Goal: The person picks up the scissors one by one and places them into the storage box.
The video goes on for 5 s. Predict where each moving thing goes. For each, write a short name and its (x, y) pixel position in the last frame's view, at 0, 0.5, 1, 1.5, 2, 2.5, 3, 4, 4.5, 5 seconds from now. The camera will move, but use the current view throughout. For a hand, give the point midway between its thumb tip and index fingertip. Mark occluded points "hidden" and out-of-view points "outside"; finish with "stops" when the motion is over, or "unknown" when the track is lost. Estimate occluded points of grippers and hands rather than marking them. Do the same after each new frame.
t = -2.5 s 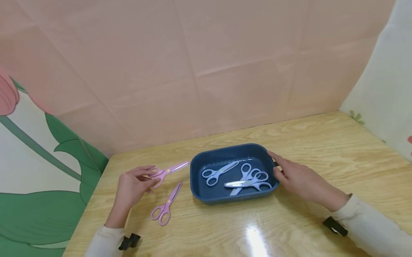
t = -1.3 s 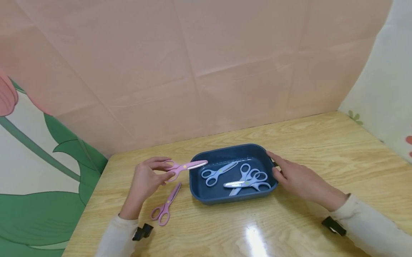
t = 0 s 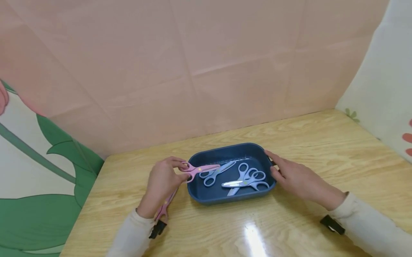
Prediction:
pink scissors: (198, 170) (202, 174) (201, 174) (203, 173) (208, 174) (212, 174) (214, 173) (218, 174) (218, 176) (218, 180)
left hand: (197, 172) (202, 176) (201, 175) (203, 174) (208, 175) (212, 175) (213, 174) (217, 180) stops

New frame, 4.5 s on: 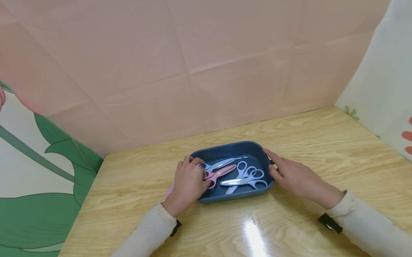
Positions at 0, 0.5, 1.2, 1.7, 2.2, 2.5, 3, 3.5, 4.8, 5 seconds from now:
pink scissors: (169, 193) (169, 193) (169, 193) (169, 193) (169, 193) (169, 193) (163, 204) (163, 203) (163, 201) (162, 200)
left hand: (215, 181) (214, 178) (198, 169) (182, 174) (172, 191) (166, 198) (165, 210) (167, 210) (161, 206) (161, 202)

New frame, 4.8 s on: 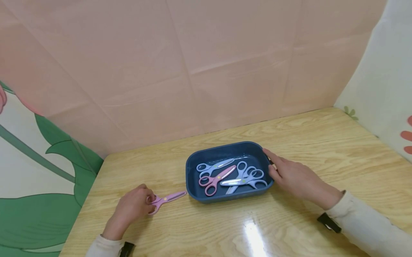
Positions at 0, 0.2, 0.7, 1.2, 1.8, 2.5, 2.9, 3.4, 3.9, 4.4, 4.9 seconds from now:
pink scissors: (164, 201) (163, 199) (163, 193) (169, 194) (170, 193) (170, 193) (170, 194) (170, 193) (170, 193) (164, 189) (161, 185)
left hand: (161, 206) (161, 203) (161, 195) (168, 196) (169, 194) (169, 195) (169, 196) (169, 195) (169, 194) (162, 192) (158, 188)

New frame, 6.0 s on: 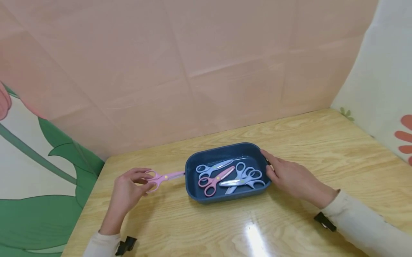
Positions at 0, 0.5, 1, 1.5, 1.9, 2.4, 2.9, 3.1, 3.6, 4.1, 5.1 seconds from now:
pink scissors: (164, 178) (157, 172) (165, 171) (177, 171) (183, 171) (191, 172) (194, 171) (192, 169) (197, 172) (203, 171) (215, 169)
left hand: (161, 181) (155, 175) (164, 174) (176, 173) (182, 172) (189, 171) (193, 171) (192, 170) (197, 172) (202, 172) (213, 173)

